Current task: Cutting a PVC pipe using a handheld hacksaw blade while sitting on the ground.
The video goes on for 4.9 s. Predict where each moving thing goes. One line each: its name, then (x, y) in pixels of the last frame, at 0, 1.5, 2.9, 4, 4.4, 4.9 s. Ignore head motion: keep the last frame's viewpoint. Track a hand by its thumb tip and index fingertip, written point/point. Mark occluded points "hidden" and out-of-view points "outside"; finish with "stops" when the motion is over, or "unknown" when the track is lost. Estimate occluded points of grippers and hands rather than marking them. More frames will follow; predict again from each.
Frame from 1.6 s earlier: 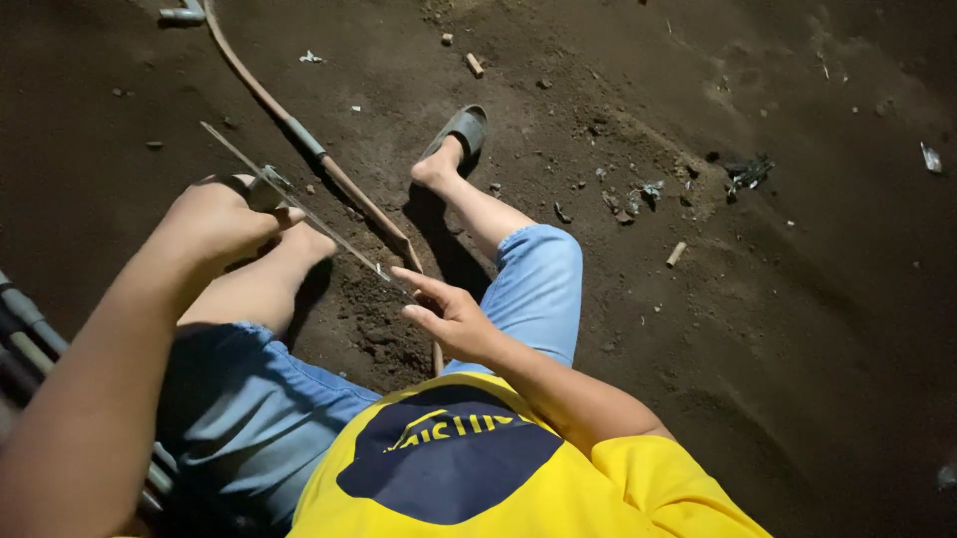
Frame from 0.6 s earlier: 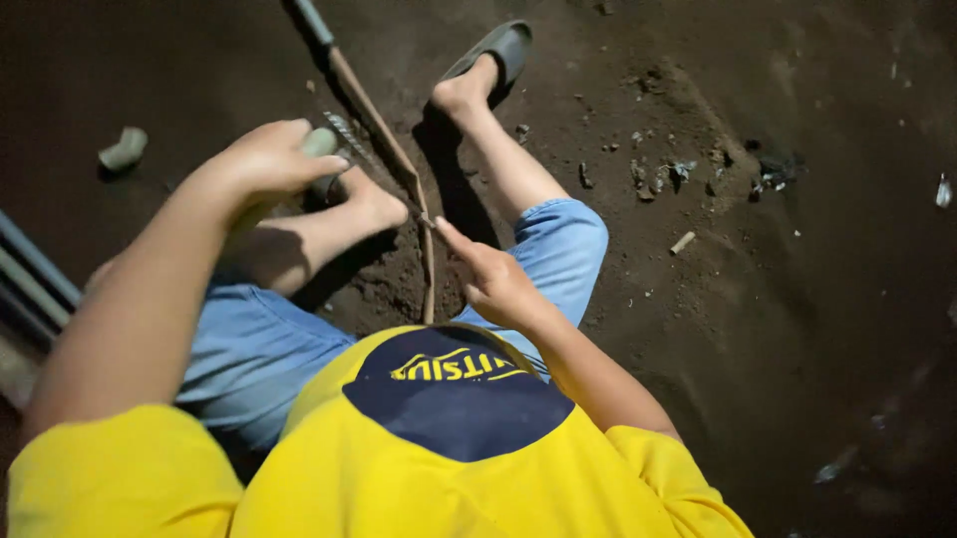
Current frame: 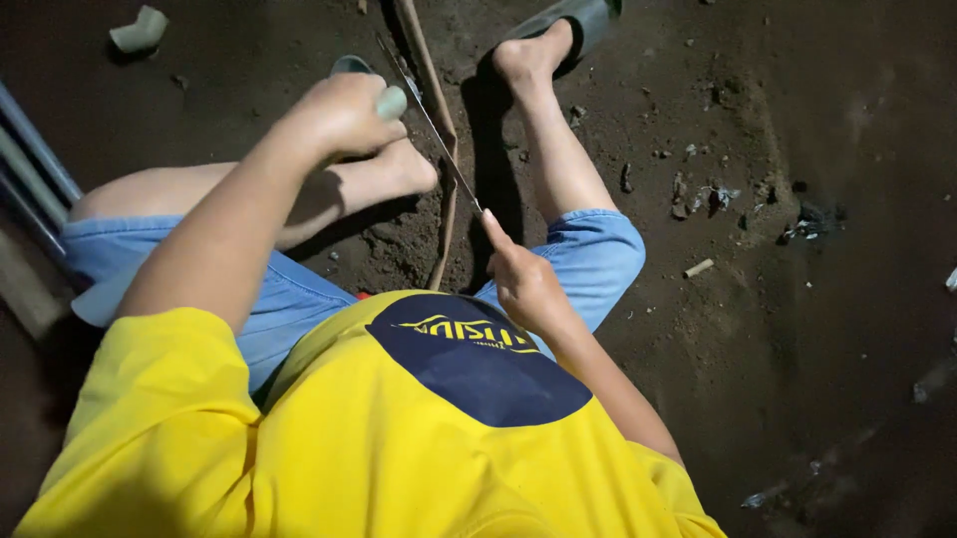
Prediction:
hacksaw blade with dark handle: (443, 146) (451, 169) (441, 162) (456, 145) (453, 147) (460, 170)
grey-green PVC pipe with elbow fitting: (387, 105) (202, 223) (206, 219) (267, 214) (249, 205) (217, 210)
left hand: (397, 141)/(378, 129) (373, 140)/(371, 116) (384, 143)/(376, 129) (447, 175)/(424, 167) (419, 166)/(409, 155) (430, 175)/(421, 163)
right hand: (501, 269)/(486, 217) (499, 246)/(487, 212) (491, 253)/(479, 221) (490, 241)/(476, 212) (489, 249)/(475, 221) (490, 249)/(478, 219)

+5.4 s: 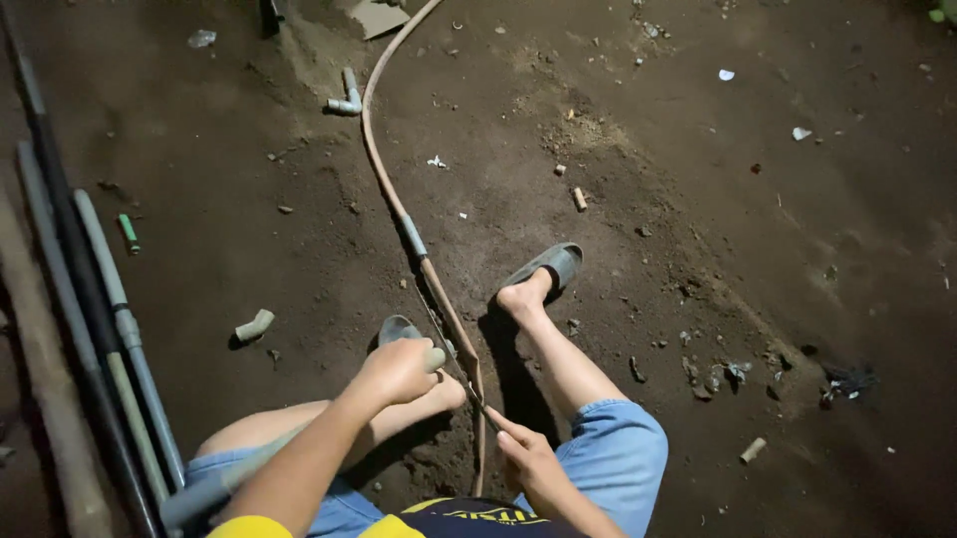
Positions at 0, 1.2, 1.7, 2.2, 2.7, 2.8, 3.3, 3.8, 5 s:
hacksaw blade with dark handle: (456, 365) (460, 373) (445, 363) (446, 367) (456, 356) (457, 356) (453, 352) (433, 338) (464, 347)
grey-green PVC pipe with elbow fitting: (281, 445) (291, 437) (289, 426) (299, 430) (305, 432) (305, 426) (310, 425) (268, 396) (319, 414)
left hand: (430, 375)/(423, 370) (422, 375)/(423, 373) (417, 376)/(409, 367) (415, 372)/(411, 367) (447, 391)/(426, 379) (441, 386)/(425, 375) (442, 376)/(423, 365) (389, 335)/(386, 327) (441, 374)/(431, 357)
right hand: (499, 435)/(484, 411) (496, 445)/(483, 421) (485, 436)/(472, 413) (488, 441)/(474, 416) (487, 425)/(473, 398) (488, 424)/(473, 395) (485, 428)/(473, 398) (489, 435)/(474, 407) (491, 414)/(479, 386)

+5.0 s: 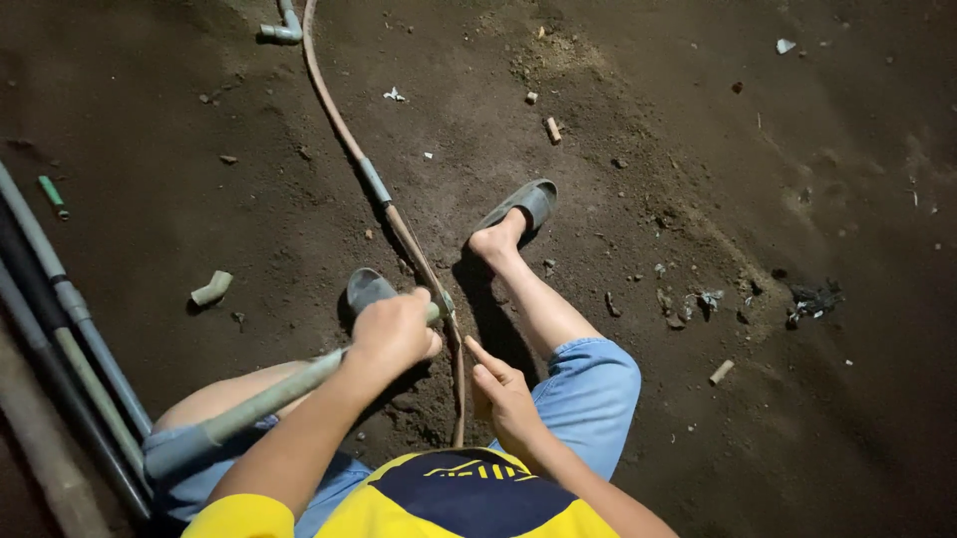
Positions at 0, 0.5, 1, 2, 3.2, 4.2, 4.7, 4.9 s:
hacksaw blade with dark handle: (447, 306) (418, 287) (435, 292) (394, 306) (423, 294) (399, 303) (390, 309) (390, 314)
grey-green PVC pipe with elbow fitting: (299, 383) (254, 366) (293, 362) (223, 374) (284, 373) (248, 373) (223, 377) (216, 373)
left hand: (424, 335)/(413, 319) (379, 290)/(368, 281) (402, 316)/(399, 304) (325, 293)/(324, 288) (400, 329)/(390, 320) (347, 305)/(338, 297) (338, 299)/(331, 295) (329, 294)/(319, 288)
right hand: (477, 373)/(465, 345) (482, 382)/(467, 352) (477, 375)/(465, 344) (466, 394)/(449, 366) (472, 384)/(458, 355) (464, 401)/(451, 370) stops

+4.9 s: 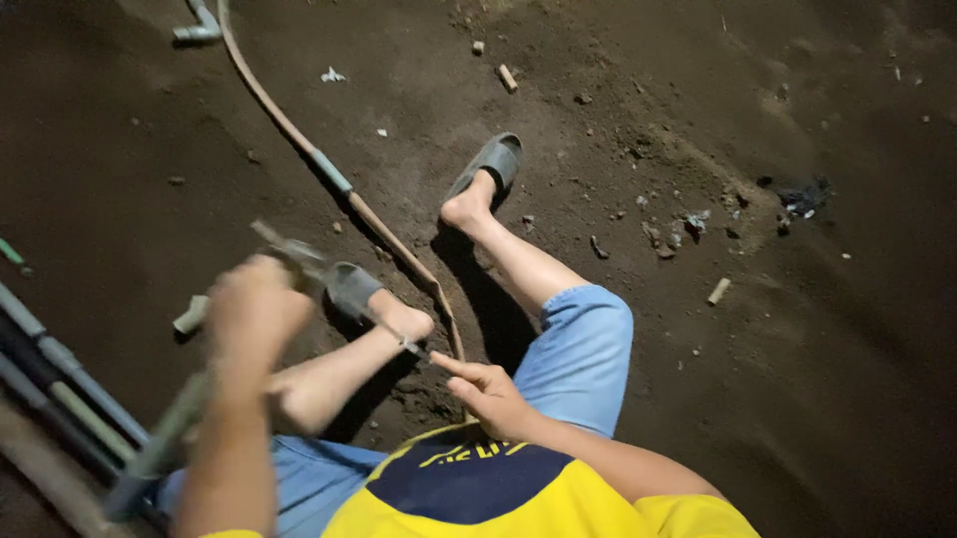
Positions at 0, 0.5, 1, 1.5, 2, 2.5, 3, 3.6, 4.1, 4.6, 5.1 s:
hacksaw blade with dark handle: (359, 308) (360, 286) (370, 306) (375, 286) (361, 314) (384, 290) (386, 296) (368, 322) (364, 313) (363, 316) (381, 314)
grey-green PVC pipe with elbow fitting: (187, 403) (230, 392) (226, 402) (242, 402) (182, 421) (250, 410) (251, 400) (207, 423) (223, 427) (213, 425) (235, 419)
left hand: (289, 301)/(279, 296) (331, 320)/(317, 314) (332, 319)/(320, 311) (339, 312)/(329, 305) (289, 311)/(278, 303) (368, 309)/(347, 315) (363, 332)/(354, 324) (313, 316)/(304, 314) (323, 327)/(313, 322) (320, 326)/(314, 322) (335, 317)/(323, 316)
right hand: (451, 384)/(431, 359) (446, 379)/(426, 356) (456, 383)/(435, 360) (455, 377)/(435, 352) (462, 389)/(440, 368) (464, 379)/(444, 354) (461, 385)/(442, 361) (460, 399)/(439, 376) (455, 392)/(433, 371) (457, 390)/(437, 369) (464, 392)/(444, 371)

